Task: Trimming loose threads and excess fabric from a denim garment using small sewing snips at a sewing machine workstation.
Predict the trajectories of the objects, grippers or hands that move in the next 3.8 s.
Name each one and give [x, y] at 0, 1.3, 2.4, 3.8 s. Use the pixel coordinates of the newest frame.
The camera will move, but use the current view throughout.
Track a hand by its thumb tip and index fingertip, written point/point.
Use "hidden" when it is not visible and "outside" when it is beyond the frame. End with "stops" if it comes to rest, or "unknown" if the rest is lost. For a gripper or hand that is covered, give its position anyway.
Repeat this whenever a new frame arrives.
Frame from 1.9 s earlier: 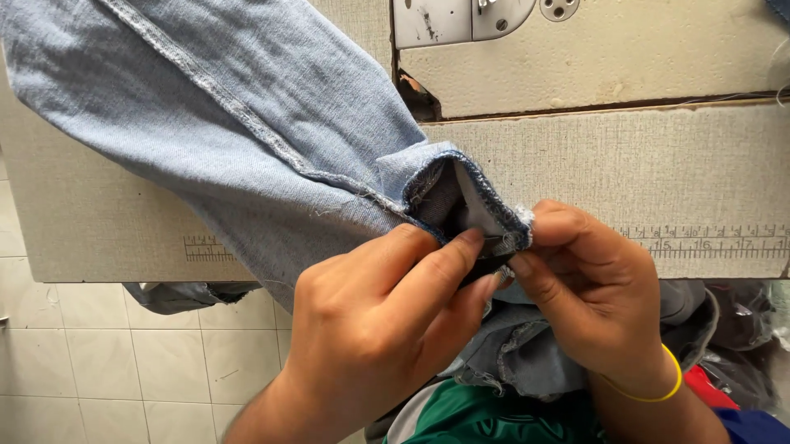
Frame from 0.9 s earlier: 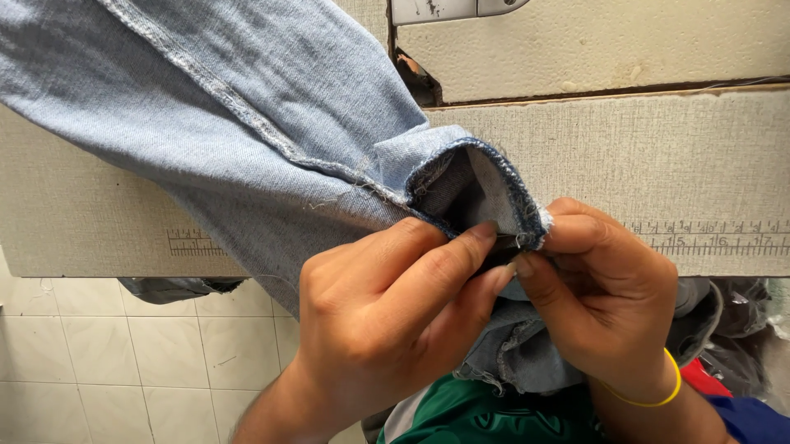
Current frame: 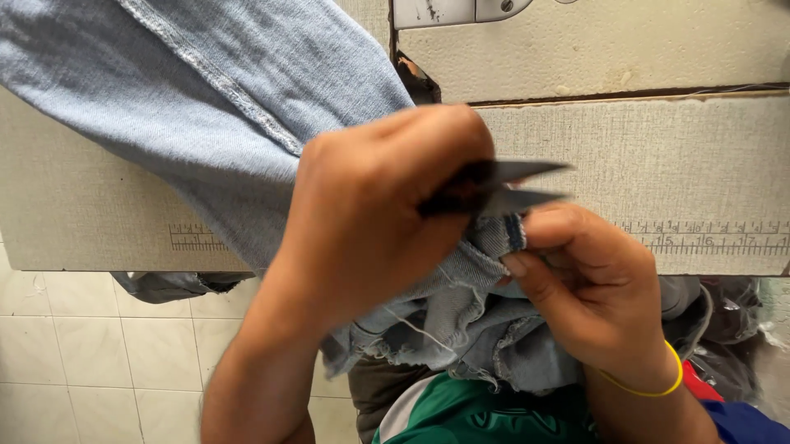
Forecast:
light blue denim jeans: [290, 142] [318, 153] [297, 149] [318, 162]
black thread snips: [494, 187] [502, 242] [521, 208] [486, 262]
left hand: [454, 195]/[460, 175] [512, 241]/[496, 225] [483, 214]/[490, 191] [484, 278]/[479, 238]
right hand: [513, 263]/[521, 246] [517, 265]/[516, 245] [529, 268]/[533, 245] [515, 260]/[518, 241]

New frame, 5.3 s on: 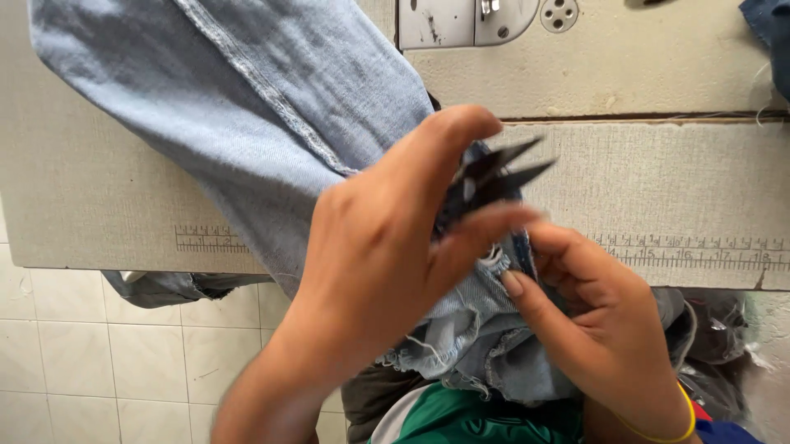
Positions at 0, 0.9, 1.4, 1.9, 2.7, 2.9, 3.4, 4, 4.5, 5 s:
light blue denim jeans: [321, 158] [331, 164] [316, 161] [315, 160] [308, 164] [310, 165] [325, 175] [335, 171] [340, 169] [318, 167]
black thread snips: [484, 181] [497, 269] [514, 239] [517, 237] [480, 160] [481, 179] [484, 268] [472, 267] [488, 260] [505, 195]
left hand: [530, 205]/[483, 139] [523, 267]/[502, 251] [484, 242]/[483, 225] [498, 241]/[500, 223] [473, 181]/[466, 163] [527, 208]/[481, 128] [499, 269]/[484, 253] [508, 263]/[494, 246] [519, 261]/[505, 246] [501, 197]/[478, 187]
right hand: [510, 284]/[519, 239] [519, 301]/[520, 264] [520, 314]/[529, 276] [519, 328]/[523, 280] [499, 274]/[492, 245] [516, 271]/[505, 253] [527, 272]/[513, 252] [532, 275]/[518, 257] [525, 278]/[513, 263] [536, 313]/[532, 302]

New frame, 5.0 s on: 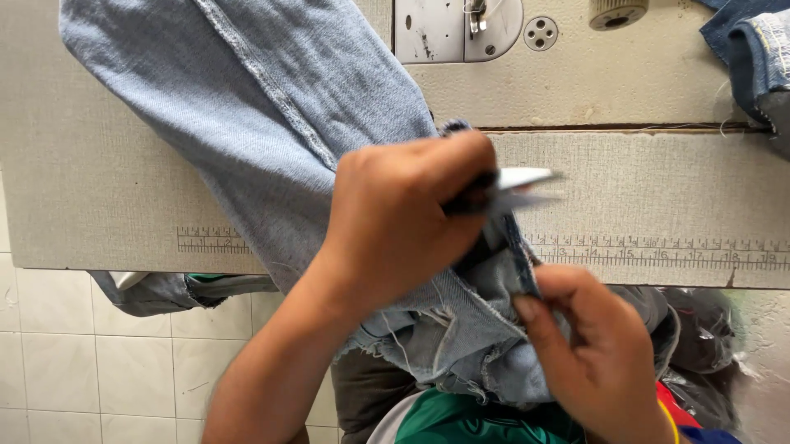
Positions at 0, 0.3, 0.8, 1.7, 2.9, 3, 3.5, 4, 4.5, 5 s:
light blue denim jeans: [321, 166] [313, 159] [328, 172] [343, 220] [337, 215] [344, 216] [336, 226] [335, 225] [343, 220] [337, 216]
black thread snips: [494, 191] [469, 153] [424, 303] [377, 359] hidden hidden [373, 353] [378, 336] [384, 333] [324, 336]
left hand: [490, 194]/[469, 184] [498, 164]/[479, 137] [459, 307]/[447, 280] [362, 358]/[381, 327] unknown
right hand: [524, 305]/[521, 296] [512, 396]/[506, 326] [539, 354]/[511, 308] [528, 302]/[523, 246] [431, 292]/[423, 276] [435, 297]/[429, 283] [443, 299]/[438, 290] [447, 298]/[441, 289] [444, 315]/[449, 296] [434, 307]/[439, 286]

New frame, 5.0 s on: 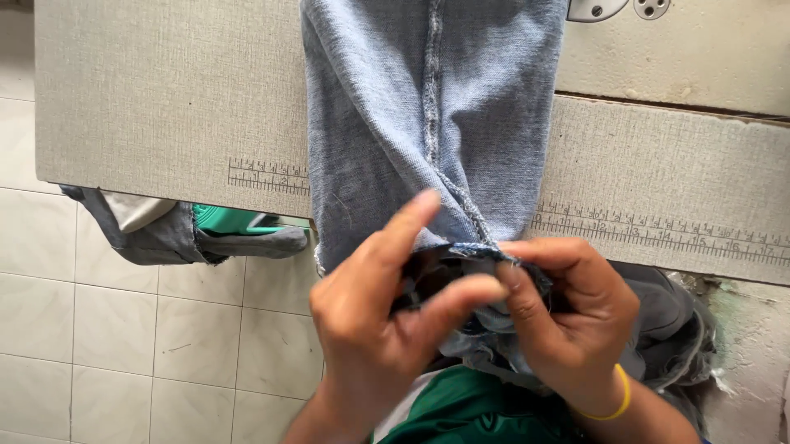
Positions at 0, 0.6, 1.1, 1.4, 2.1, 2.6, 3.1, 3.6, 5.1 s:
light blue denim jeans: [428, 160] [469, 145] [456, 157] [455, 154] [454, 159] [451, 157] [459, 156] [493, 158] [462, 164]
black thread snips: [417, 281] [458, 227] [481, 259] [496, 280] [492, 275] [489, 275] [489, 290] [484, 332] [485, 301]
left hand: [493, 290]/[426, 203] [514, 216]/[483, 222] [524, 328]/[506, 273] [503, 292]/[481, 250] [498, 282]/[480, 256] [500, 280]/[480, 262] [517, 283]/[498, 276] [553, 302]/[513, 304] [503, 312]/[476, 279]
right hand: [508, 273]/[514, 252] [564, 261]/[548, 242] [539, 248]/[528, 238] [537, 252]/[529, 246] [521, 269]/[531, 255] [523, 265]/[528, 251] [517, 278]/[525, 261] [551, 286]/[543, 270] [517, 277]/[527, 264]

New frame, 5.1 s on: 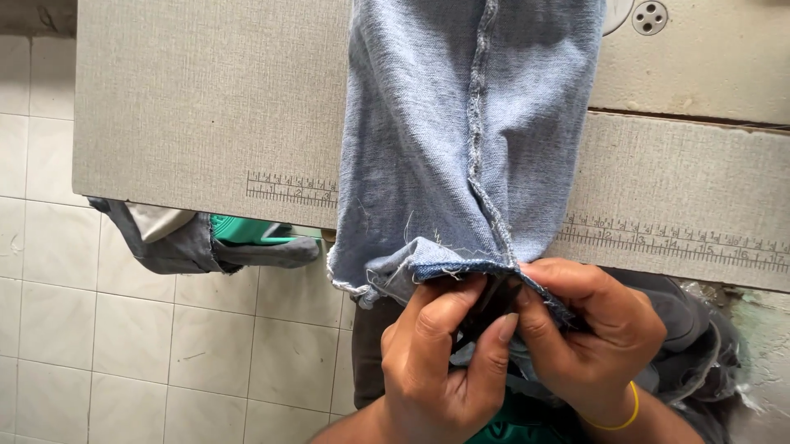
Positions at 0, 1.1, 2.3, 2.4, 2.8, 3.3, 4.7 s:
light blue denim jeans: [463, 179] [463, 178] [475, 162] [481, 162] [474, 167] [477, 168] [470, 157]
black thread snips: [485, 311] [464, 313] [507, 310] [531, 325] [510, 296] [500, 291] [464, 213]
left hand: [502, 322]/[476, 290] [488, 298]/[478, 295] [530, 336]/[497, 265] [545, 345]/[521, 286] [522, 306]/[498, 265] [522, 284]/[503, 264] [502, 204]/[486, 209]
right hand: [519, 288]/[529, 275] [497, 297]/[500, 291] [546, 258]/[538, 257] [545, 257]/[534, 259] [540, 268]/[536, 261] [534, 281]/[539, 274] [523, 259]/[524, 236]

